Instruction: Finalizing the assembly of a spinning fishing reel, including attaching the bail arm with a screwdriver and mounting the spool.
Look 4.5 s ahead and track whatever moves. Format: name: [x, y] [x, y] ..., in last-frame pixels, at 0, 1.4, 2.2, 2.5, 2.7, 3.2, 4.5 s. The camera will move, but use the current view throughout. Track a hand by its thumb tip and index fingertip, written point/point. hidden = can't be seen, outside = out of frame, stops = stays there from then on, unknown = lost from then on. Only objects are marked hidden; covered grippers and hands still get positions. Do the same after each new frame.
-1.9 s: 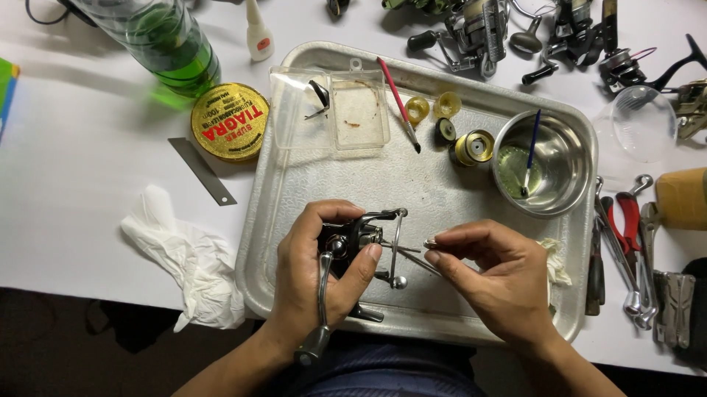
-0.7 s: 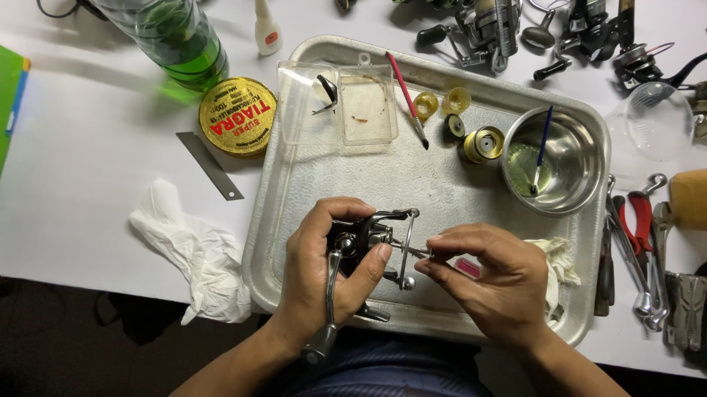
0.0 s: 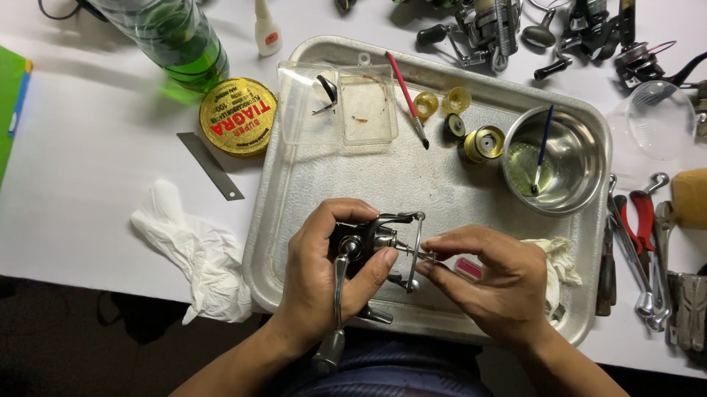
black spinning reel body with silver handle: [362, 244] [384, 256] [354, 233] [348, 226] [348, 228] [346, 230] [362, 237]
small toothed metal washer: [431, 257] [418, 262] [382, 228] [377, 224] [378, 226] [380, 229] [398, 241]
left hand: [391, 251]/[372, 218] [384, 238]/[380, 229] [347, 219]/[342, 211] [342, 225]/[330, 209] [343, 230]/[331, 210] [348, 233]/[333, 214] [367, 240]/[353, 218]
right hand: [417, 267]/[429, 247] [412, 274]/[424, 251] [493, 199]/[495, 195] [461, 135]/[458, 131] [444, 123]/[443, 126] [439, 132]/[436, 119] [432, 237]/[429, 241]

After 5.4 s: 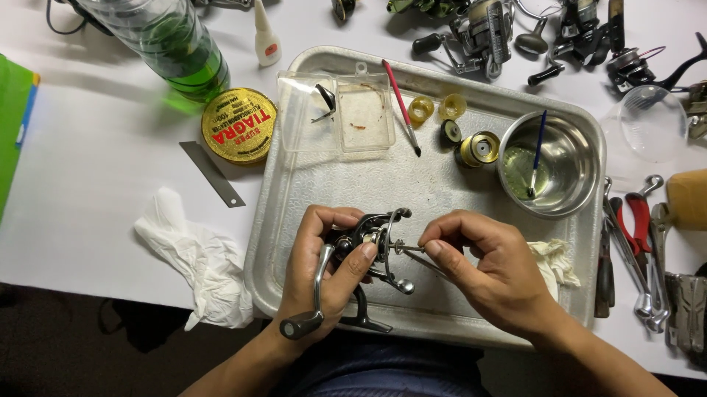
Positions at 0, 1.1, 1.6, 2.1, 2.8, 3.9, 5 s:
black spinning reel body with silver handle: [363, 244] [366, 251] [369, 244] [366, 240] [369, 191] [412, 179] [413, 189]
gold spool with fishing line: [478, 149] [478, 149] [478, 149] [476, 151] [554, 153] [506, 191] [506, 196]
small toothed metal washer: [399, 246] [408, 255] [404, 247] [398, 241] [396, 182] [452, 190] [448, 196]
left hand: [370, 248]/[354, 227] [381, 261]/[364, 234] [377, 250]/[359, 227] [368, 241]/[367, 211] [365, 187]/[381, 149] [436, 192]/[426, 156] [430, 182]/[426, 164]
right hand: [430, 244]/[425, 247] [412, 257]/[418, 254] [461, 235]/[464, 226] [484, 164]/[478, 134] [578, 164]/[560, 127] [518, 213]/[524, 178] [508, 223]/[534, 181]

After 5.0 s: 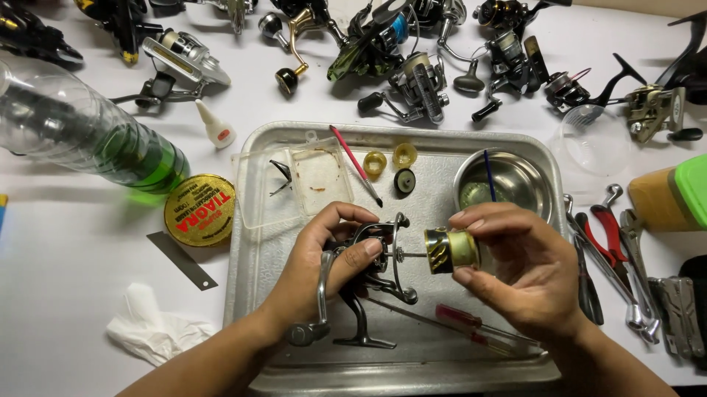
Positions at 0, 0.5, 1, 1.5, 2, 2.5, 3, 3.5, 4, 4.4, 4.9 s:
black spinning reel body with silver handle: [365, 254] [377, 248] [378, 255] [378, 256] [375, 259] [379, 261] [383, 260] [383, 261] [386, 268] [394, 277] [377, 257]
gold spool with fishing line: [451, 250] [464, 230] [452, 233] [450, 240] [457, 230] [451, 245] [451, 252] [440, 257] [434, 265] [442, 266] [423, 253]
small toothed metal washer: [399, 255] [411, 243] [419, 246] [417, 246] [419, 249] [421, 253] hidden hidden hidden hidden hidden
left hand: [378, 246]/[375, 225] [385, 274]/[382, 222] [401, 292]/[384, 230] [402, 291]/[383, 231] [398, 295]/[383, 232] [401, 297]/[386, 232] [403, 296]/[389, 235] [398, 288]/[388, 238] [413, 315]/[408, 230] [355, 295]/[409, 226] [403, 283]/[399, 224]
right hand: [459, 276]/[473, 233] [487, 238]/[477, 201] [473, 244]/[475, 207] [470, 257]/[482, 224] [479, 244]/[484, 209] [467, 266]/[488, 242] [463, 275]/[488, 256] [464, 286]/[470, 268] [439, 292]/[459, 273] [455, 290]/[468, 265] [447, 273]/[443, 252]

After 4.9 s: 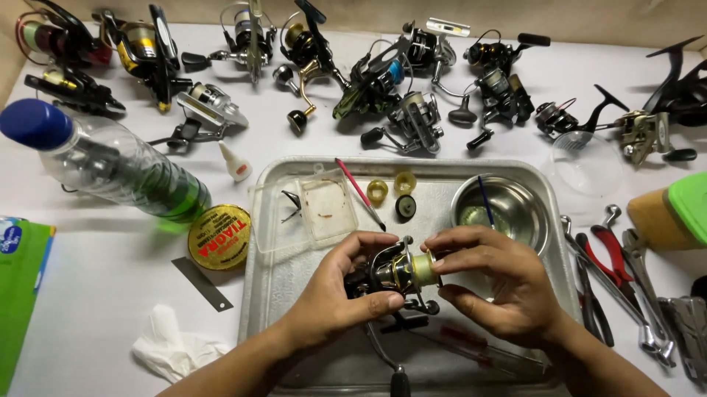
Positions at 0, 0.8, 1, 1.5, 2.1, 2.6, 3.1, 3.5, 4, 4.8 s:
black spinning reel body with silver handle: [378, 276] [374, 277] [374, 278] [372, 277] [383, 282] [384, 292] [374, 283] [383, 278] [389, 256] [373, 260]
gold spool with fishing line: [418, 270] [414, 273] [415, 274] [413, 274] [418, 278] [404, 287] [396, 276] [405, 265] [417, 245] [411, 260]
left hand: [401, 300]/[398, 245] [400, 305]/[386, 244] [401, 306]/[386, 245] [388, 276]/[382, 247] [385, 269]/[397, 248] [383, 261]/[402, 251] [374, 258]/[386, 249] [379, 258]/[397, 241] [391, 273]/[390, 231] [383, 271]/[384, 235]
right hand: [442, 290]/[437, 270] [436, 291]/[432, 260] [437, 288]/[433, 259] [430, 302]/[439, 268] [429, 308]/[444, 277] [407, 317]/[419, 283] [396, 303]/[397, 257] [409, 283]/[404, 245] [432, 255]/[420, 222] [428, 286]/[425, 242]

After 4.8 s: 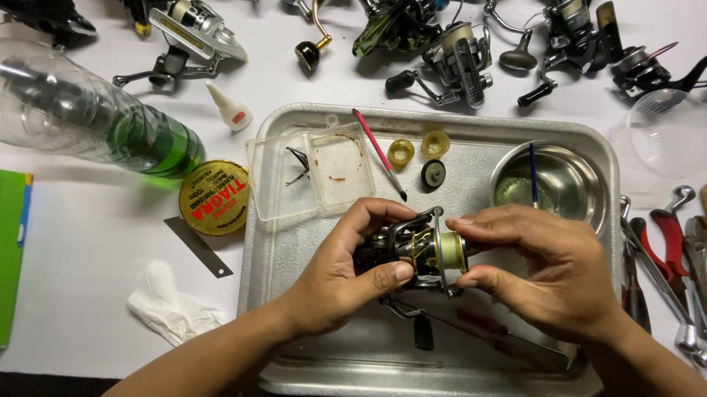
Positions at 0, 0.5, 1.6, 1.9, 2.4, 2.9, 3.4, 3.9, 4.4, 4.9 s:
black spinning reel body with silver handle: [395, 251] [395, 264] [389, 255] [381, 247] [386, 255] stops
gold spool with fishing line: [442, 250] [439, 268] [436, 251] [429, 244] [433, 255] [432, 257] stops
left hand: [408, 269]/[412, 219] [428, 295]/[410, 236] [421, 278]/[402, 227] [404, 257]/[389, 218] [410, 265]/[393, 231] [405, 260]/[391, 228] [407, 263]/[389, 230] [407, 267]/[390, 229] [405, 262]/[388, 229] [402, 257]/[387, 230]
right hand: [459, 284]/[462, 231] [456, 277]/[467, 262] [453, 265]/[448, 235] [441, 275]/[442, 217] [447, 277]/[452, 239] [444, 285]/[449, 236] [439, 290]/[447, 235] stops

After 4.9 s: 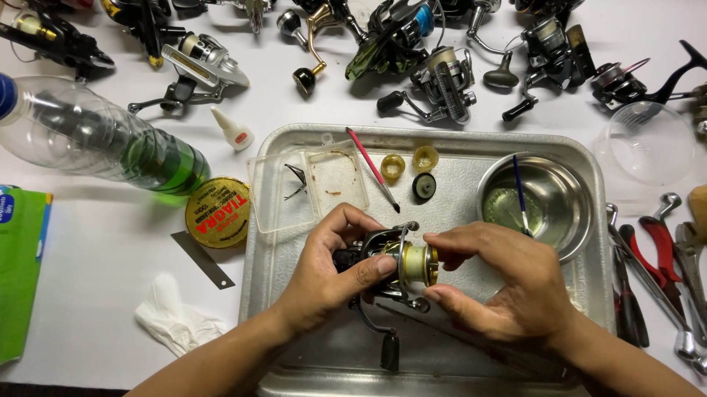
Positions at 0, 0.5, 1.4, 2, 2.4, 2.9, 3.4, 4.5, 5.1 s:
black spinning reel body with silver handle: [371, 260] [374, 264] [373, 266] [372, 266] [374, 265] [358, 247] [361, 249] [364, 254] [366, 256]
gold spool with fishing line: [415, 264] [415, 269] [417, 269] [417, 268] [418, 266] [402, 246] [402, 248] [407, 254] [409, 258]
round black drag knob: [424, 186] [424, 186] [424, 186] [424, 186] [424, 186] [424, 186] [426, 189] [464, 239] [446, 252]
left hand: [390, 261]/[377, 237] [389, 259]/[378, 243] [388, 257]/[382, 243] [385, 252]/[377, 241] [397, 271]/[382, 241] [381, 258]/[363, 225] [377, 252]/[366, 227] [384, 257]/[371, 233] [388, 263]/[373, 237]
right hand: [426, 291]/[431, 241] [424, 301]/[437, 253] [430, 292]/[440, 256] [430, 291]/[430, 244] [429, 292]/[436, 246] [489, 228]/[481, 205] [440, 193]/[433, 177] [467, 255]/[465, 226] [444, 285]/[468, 264]

